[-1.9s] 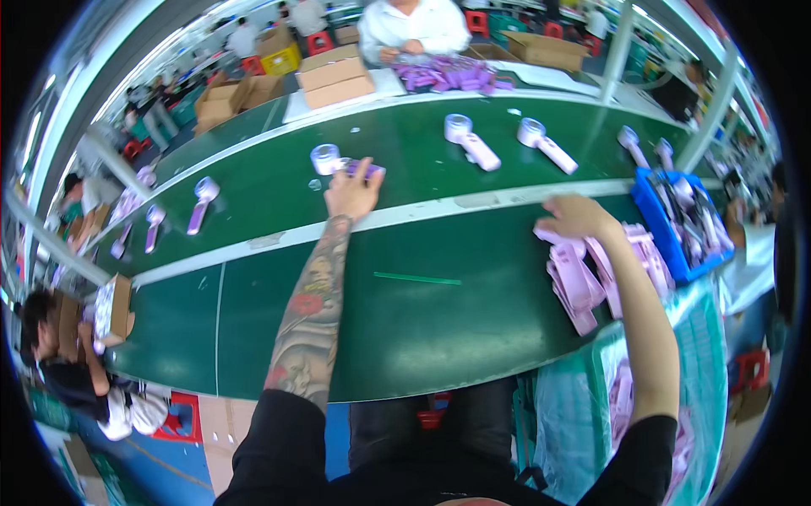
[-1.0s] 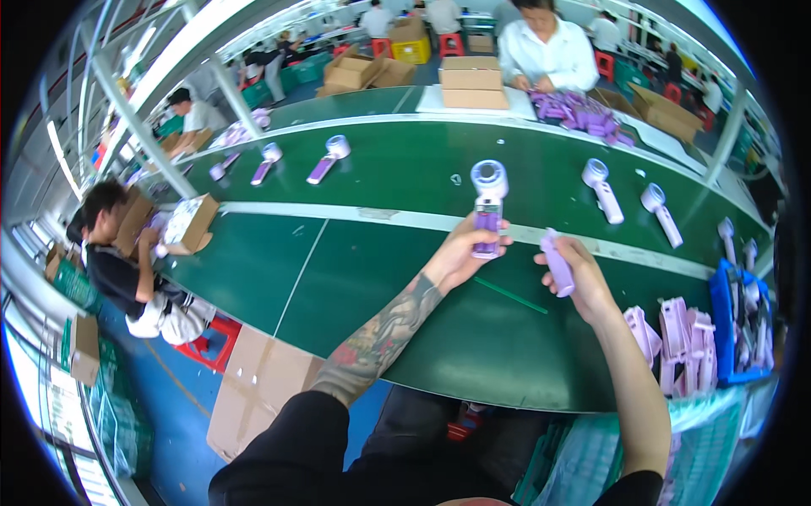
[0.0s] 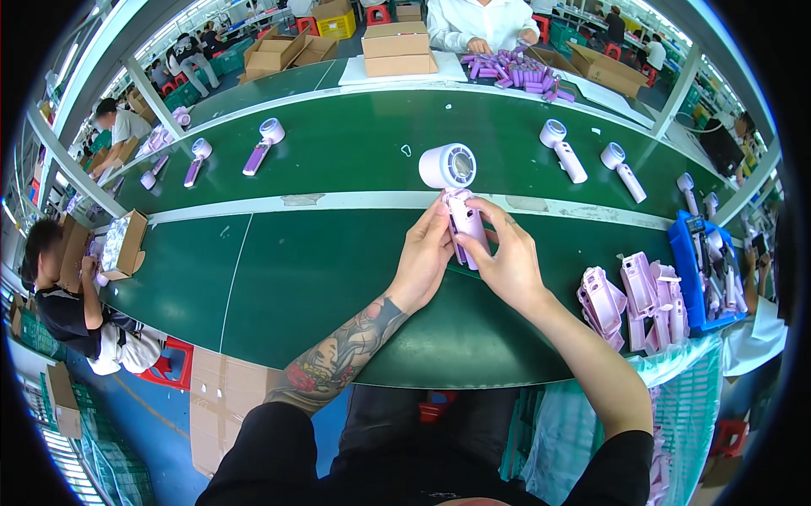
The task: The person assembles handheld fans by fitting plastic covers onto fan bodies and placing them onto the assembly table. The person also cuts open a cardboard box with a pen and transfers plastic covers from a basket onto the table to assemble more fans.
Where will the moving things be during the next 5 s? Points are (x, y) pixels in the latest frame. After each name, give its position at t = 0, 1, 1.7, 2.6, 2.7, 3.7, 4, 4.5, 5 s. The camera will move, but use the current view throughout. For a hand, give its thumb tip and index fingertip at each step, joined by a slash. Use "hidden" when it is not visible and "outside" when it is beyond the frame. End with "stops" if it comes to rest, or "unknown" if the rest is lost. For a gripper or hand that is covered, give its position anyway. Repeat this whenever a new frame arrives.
lilac handheld fan body: (455, 197) (447, 201) (489, 191) (530, 131) stops
lilac handheld fan body: (264, 145) (264, 145) (264, 145) (309, 137) (308, 136) (412, 188) (399, 198) stops
lilac plastic fan cover: (468, 228) (467, 222) (488, 220) (537, 141) stops
lilac plastic fan cover: hidden hidden hidden hidden hidden (550, 219) (514, 183) (448, 212) (429, 224)
left hand: (446, 210)/(456, 193) (465, 233)/(461, 200) (495, 257)/(478, 198) (311, 163)/(288, 154) (307, 160)/(286, 153) (401, 188)/(414, 179) (396, 194)/(412, 195) (408, 204)/(424, 192) (421, 218)/(423, 190)
right hand: (468, 241)/(471, 206) (471, 251)/(467, 224) (483, 218)/(469, 218) (585, 244)/(582, 219) (587, 283)/(588, 244) (559, 224)/(564, 195) (502, 207)/(509, 180) (444, 231)/(449, 195) (426, 244)/(429, 206)

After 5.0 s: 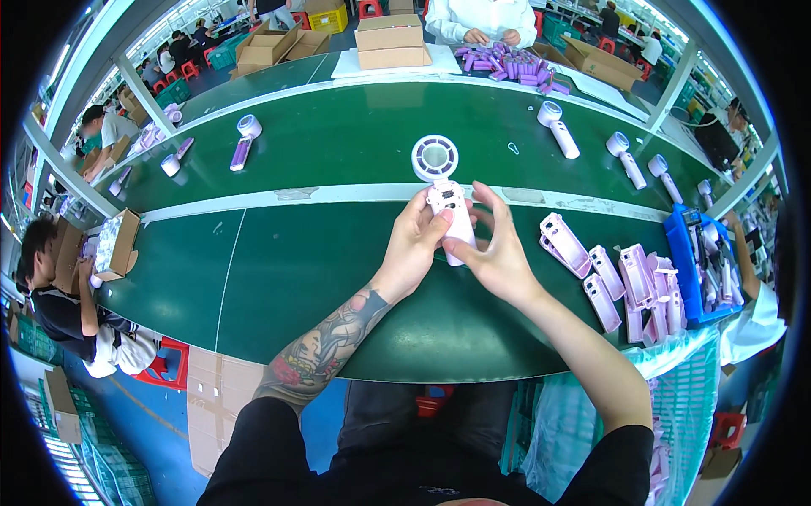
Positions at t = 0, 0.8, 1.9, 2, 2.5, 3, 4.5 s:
lilac handheld fan body: (444, 195) (447, 194) (414, 197) (418, 196) (468, 146) (531, 114) (531, 114)
lilac handheld fan body: (245, 142) (245, 142) (245, 142) (245, 142) (245, 142) (270, 137) (390, 163)
lilac plastic fan cover: (454, 223) (453, 220) (420, 226) (425, 222) (475, 160) (538, 125) (538, 125)
lilac plastic fan cover: hidden hidden hidden hidden (544, 249) (534, 232) (424, 192)
left hand: (448, 217)/(448, 187) (466, 243)/(455, 187) (467, 254)/(446, 188) (467, 253)/(451, 188) (390, 193)/(394, 186) (296, 163)/(275, 150) (392, 175)/(410, 164)
right hand: (453, 244)/(457, 204) (457, 229)/(442, 216) (457, 221)/(438, 228) (461, 215)/(443, 225) (504, 168)/(494, 170) (540, 228)/(534, 202) (424, 214)/(431, 175)

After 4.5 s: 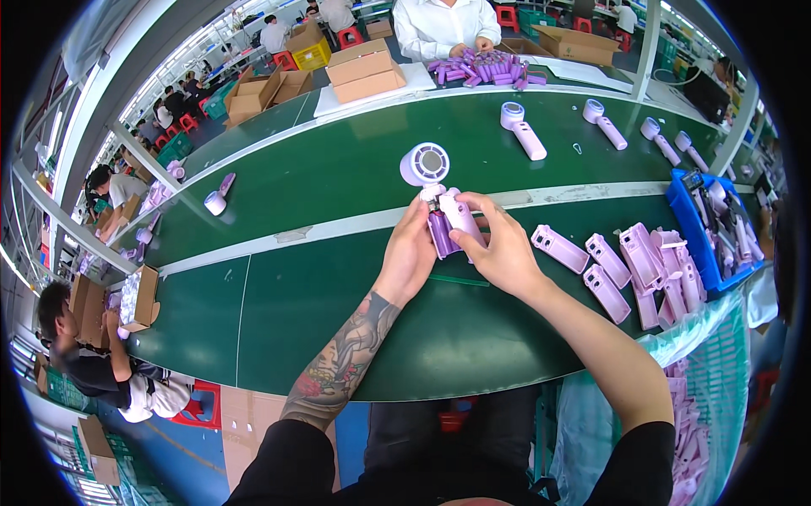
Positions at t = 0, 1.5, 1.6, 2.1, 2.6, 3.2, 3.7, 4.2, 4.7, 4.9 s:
lilac handheld fan body: (433, 197) (466, 199) (469, 196) (476, 199) (518, 139) stops
lilac handheld fan body: (219, 195) (219, 195) (219, 195) (219, 195) (219, 195) (257, 179) (280, 173) (424, 196) (447, 191) (453, 194)
lilac plastic fan cover: (461, 218) (473, 221) (474, 223) (491, 213) (524, 151) stops
lilac plastic fan cover: (559, 249) (559, 249) (559, 249) (559, 249) (559, 249) (508, 245) (480, 230) (462, 213) stops
left hand: (427, 205)/(440, 191) (482, 253)/(463, 194) (483, 256)/(462, 193) (428, 212)/(428, 193) (351, 194)/(345, 188) (273, 188)/(250, 194) (284, 184)/(273, 188) (388, 176)/(412, 173) (435, 194)/(440, 176) (448, 210)/(442, 176)
right hand: (462, 237)/(462, 200) (469, 226)/(454, 225) (466, 227)/(454, 227) (496, 200)/(478, 213) (537, 244)/(527, 210) (513, 229)/(507, 207) (503, 251)/(489, 229) (469, 231)/(468, 205) stops

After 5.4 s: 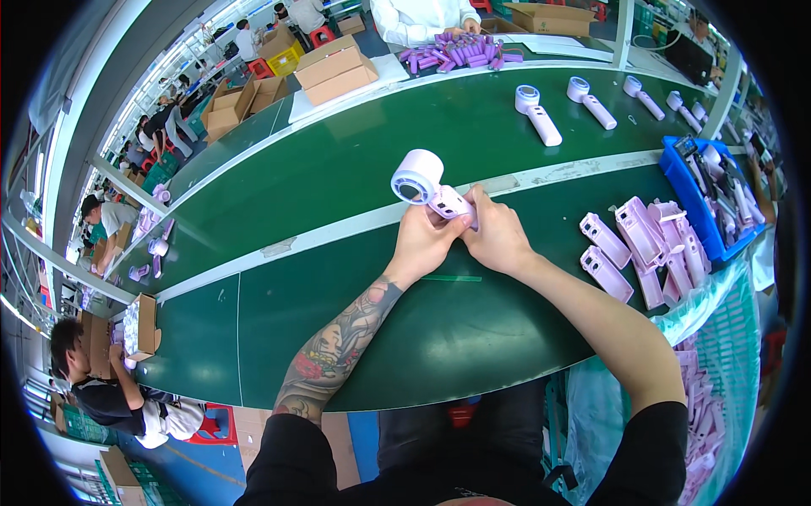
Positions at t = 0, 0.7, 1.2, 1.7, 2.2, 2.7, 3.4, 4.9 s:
lilac handheld fan body: (435, 192) (463, 179) (436, 198) (458, 196) (483, 143) stops
lilac plastic fan cover: (454, 206) (480, 200) (457, 222) (470, 217) (485, 155) (485, 155) hidden hidden
thin green pen: (447, 278) (447, 278) (447, 278) (447, 278) (399, 323) (332, 365) (265, 405) (259, 403)
left hand: (461, 226)/(455, 194) (423, 193)/(434, 194) (473, 250)/(450, 192) (449, 265)/(435, 219) (389, 315)/(385, 315) (358, 364)/(349, 358) (270, 408)/(266, 405) (263, 392)/(264, 392)
right hand: (472, 231)/(471, 210) (477, 188)/(469, 202) (459, 200)/(442, 218) (466, 197)/(455, 214) (498, 178)/(491, 169) (490, 219)/(482, 211) (254, 346)/(250, 353) (247, 354)/(240, 362)

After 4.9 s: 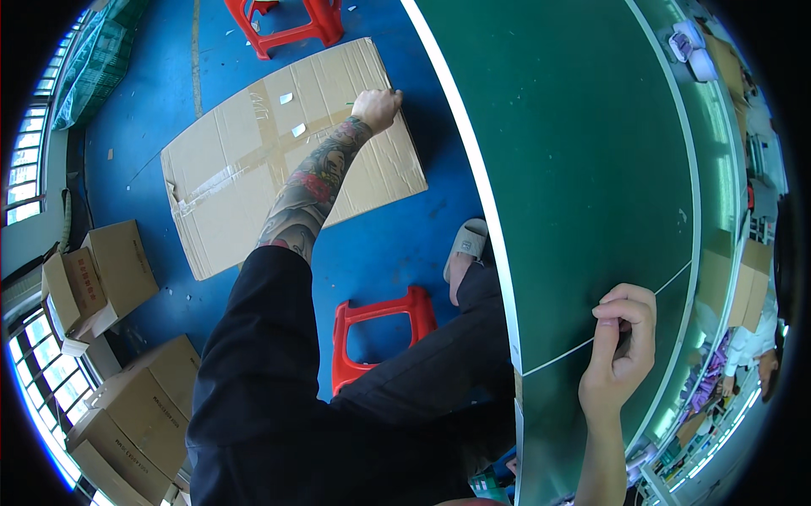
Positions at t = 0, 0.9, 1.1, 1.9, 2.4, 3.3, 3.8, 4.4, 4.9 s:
thin green pen: (373, 110) (359, 106) (355, 108) (262, 156) (217, 188) (195, 273) (631, 469) hidden hidden
left hand: (391, 105)/(389, 105) (377, 109)/(380, 109) (369, 109)/(374, 107) (267, 156)/(270, 150) (215, 192)/(217, 186) (196, 275)/(196, 272) (641, 462)/(649, 448) (649, 384)/(649, 385) (647, 383)/(647, 385)

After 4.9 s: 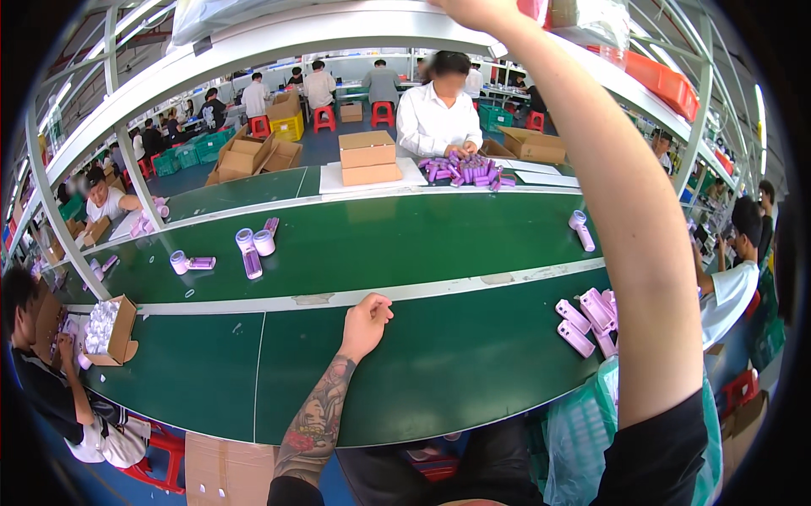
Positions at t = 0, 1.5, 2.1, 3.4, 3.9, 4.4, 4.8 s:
lilac handheld fan body: (266, 237) (266, 237) (266, 237) (266, 237) (316, 229) (396, 292) (423, 297)
lilac plastic fan cover: (575, 338) (575, 338) (575, 338) (499, 324) (454, 317) (453, 305) (447, 312)
left hand: (383, 308)/(387, 306) (382, 311)/(390, 305) (380, 313)/(388, 308) (330, 261)/(313, 245) (321, 241)/(308, 217) (368, 269)/(387, 267) (391, 276)/(417, 273)
right hand: outside (685, 423)/(670, 394) (520, 331)/(503, 306) (508, 327)/(501, 314) (457, 326)/(450, 311) (459, 310)/(454, 297) (453, 323)/(449, 299)

